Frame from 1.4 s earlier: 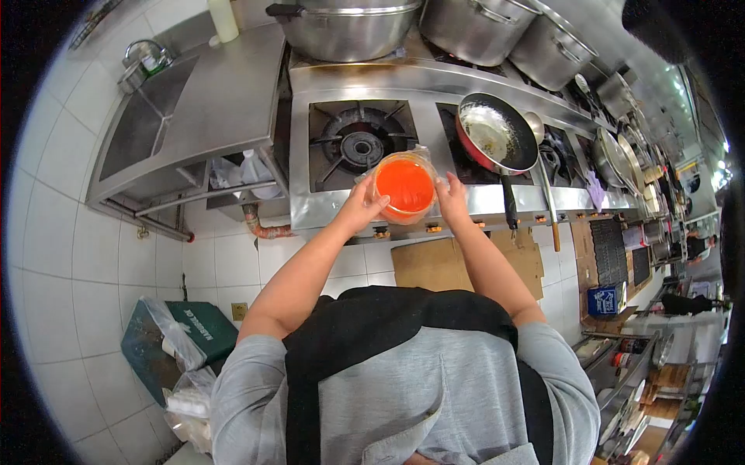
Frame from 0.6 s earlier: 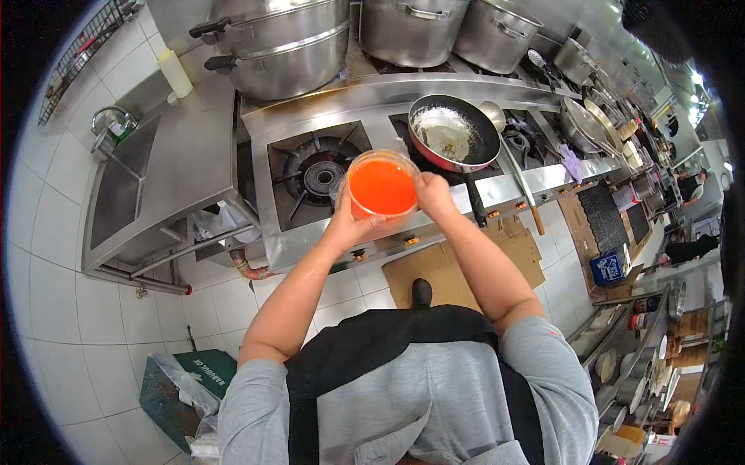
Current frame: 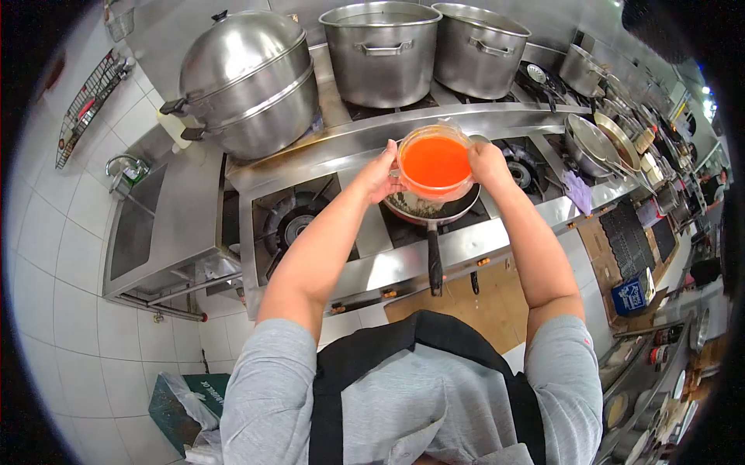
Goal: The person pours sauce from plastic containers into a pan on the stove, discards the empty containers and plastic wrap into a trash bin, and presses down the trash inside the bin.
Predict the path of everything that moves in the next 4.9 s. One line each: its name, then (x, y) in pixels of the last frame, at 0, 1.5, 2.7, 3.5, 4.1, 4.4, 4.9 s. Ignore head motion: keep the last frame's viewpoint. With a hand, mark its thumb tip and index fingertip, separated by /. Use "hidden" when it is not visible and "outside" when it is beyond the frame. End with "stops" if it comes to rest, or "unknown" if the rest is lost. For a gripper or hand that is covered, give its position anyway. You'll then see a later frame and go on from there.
clear plastic sauce container: (435, 163) (443, 147) (443, 135) (442, 126) (442, 119) stops
left hand: (392, 138)/(412, 152) (419, 126)/(428, 139) (419, 114)/(427, 124) (413, 107)/(424, 111) (434, 114)/(431, 111) (438, 133)/(394, 94) (438, 137)/(393, 97)
right hand: (471, 145)/(473, 152) (466, 131)/(470, 135) (466, 118)/(469, 120) (464, 110)/(464, 104) (461, 105)/(460, 96) stops

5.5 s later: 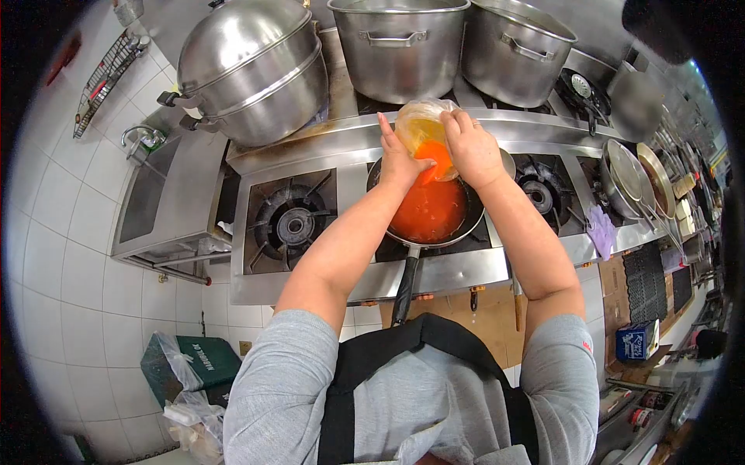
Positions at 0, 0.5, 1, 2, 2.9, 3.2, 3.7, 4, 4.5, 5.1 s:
clear plastic sauce container: (427, 137) (413, 131) (405, 117) (421, 127) (396, 134) (255, 200) (153, 346) (154, 373) hidden hidden
left hand: (432, 159)/(377, 113) (420, 145)/(361, 113) (392, 122)/(358, 97) (405, 127)/(386, 112) (373, 154)/(375, 145) (243, 222)/(244, 216) (156, 357)/(157, 356) (143, 380)/(153, 384) (233, 330)/(238, 335) (397, 325)/(394, 329)
right hand: (454, 133)/(451, 113) (439, 134)/(433, 111) (429, 125)/(419, 100) (440, 139)/(428, 114) (489, 100)/(482, 101) (314, 203)/(319, 204) (203, 311)/(206, 312) (204, 318)/(208, 316) (257, 337)/(263, 334) (461, 449)/(460, 448)

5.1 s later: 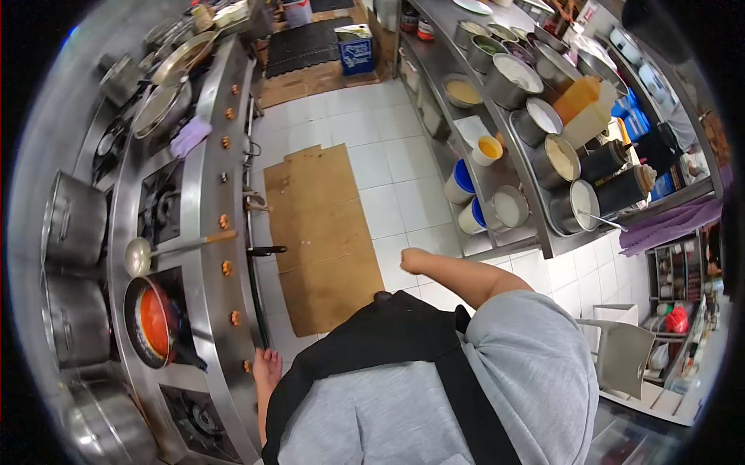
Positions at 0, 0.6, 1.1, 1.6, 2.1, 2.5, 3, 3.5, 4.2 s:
sauce container wrapped in a plastic bag: hidden (455, 142) (455, 142) (455, 142) (478, 153) (459, 140) (404, 143) (318, 176) (271, 263)
left hand: (257, 346)/(266, 347) (267, 214)/(280, 216) (282, 216)/(290, 220) (299, 265)/(299, 275) (307, 249)/(307, 258) (317, 241)/(316, 246) (321, 240)/(319, 243) (323, 168)/(315, 164) (256, 244)/(236, 251)
right hand: (402, 262)/(404, 260) (431, 209)/(437, 216) (429, 170)/(435, 172) (447, 139)/(455, 136) (471, 153)/(478, 151) (460, 125)/(466, 130) (406, 136)/(409, 136) (313, 186)/(311, 183) (267, 245)/(225, 234)

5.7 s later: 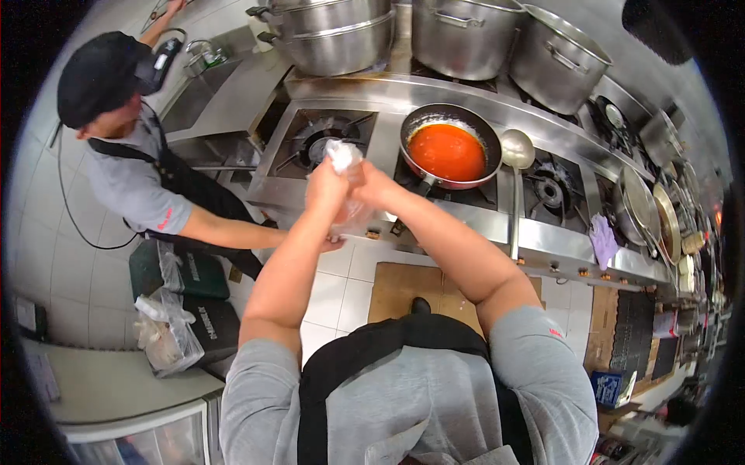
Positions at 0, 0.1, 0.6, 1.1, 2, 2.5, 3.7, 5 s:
sauce container wrapped in a plastic bag: (349, 200) (357, 196) (359, 186) (355, 185) (358, 183) (361, 187) (351, 188) (349, 188)
left hand: (348, 166)/(342, 156) (352, 159)/(346, 154) (354, 140)/(358, 147) (338, 165)/(334, 153) (347, 164)/(340, 165) (343, 167)/(335, 171) (318, 183)/(313, 187) (320, 184)/(319, 187)
right hand: (349, 191)/(358, 161) (355, 180)/(360, 159) (357, 178)/(353, 160) (361, 161)/(366, 150) (380, 161)/(377, 144) (381, 151)/(383, 134) (374, 150)/(371, 144) (389, 205)/(381, 203)

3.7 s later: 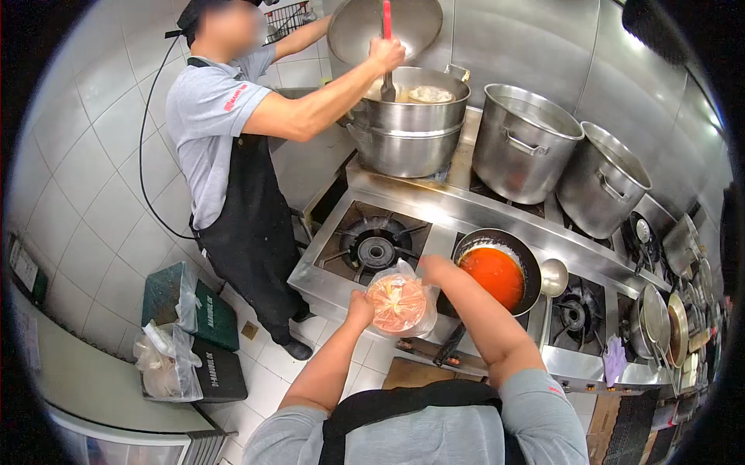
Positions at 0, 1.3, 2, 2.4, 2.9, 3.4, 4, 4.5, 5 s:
left hand: (367, 292)/(361, 293) (370, 293)/(367, 293) (398, 307)/(401, 296) (405, 302)/(411, 288) (408, 306)/(411, 300) (413, 291)/(410, 288) (414, 291)/(409, 280) (409, 298)/(390, 267) (410, 297)/(403, 275)
right hand: (428, 273)/(426, 264) (432, 328)/(424, 323) (415, 307)/(417, 301) (414, 307)/(417, 304) (409, 316)/(413, 303) (415, 295)/(419, 292) (428, 291)/(427, 285) (431, 284)/(428, 281) (434, 283)/(434, 273)

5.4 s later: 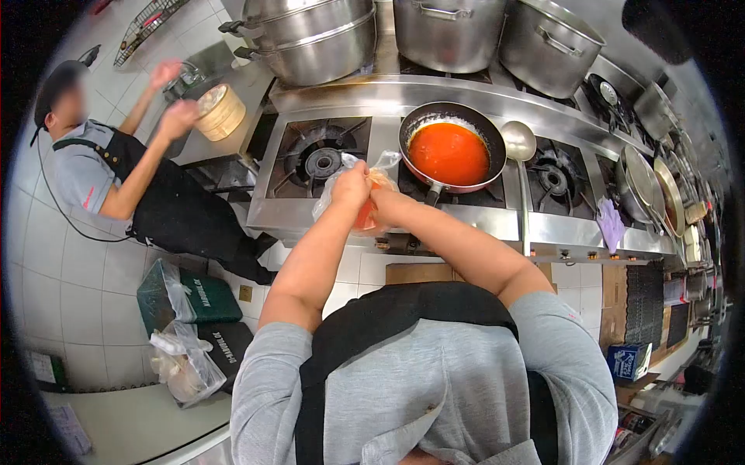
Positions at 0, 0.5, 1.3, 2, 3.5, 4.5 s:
left hand: (371, 177)/(367, 171) (367, 168)/(361, 162) (383, 164)/(378, 167) (359, 148)/(359, 159) (316, 192)/(312, 186) (344, 176)/(340, 175)
right hand: (373, 208)/(373, 197) (383, 207)/(384, 198) (389, 197)/(393, 198) (399, 210)/(396, 206) (372, 176)/(373, 175) (375, 175)/(376, 174)

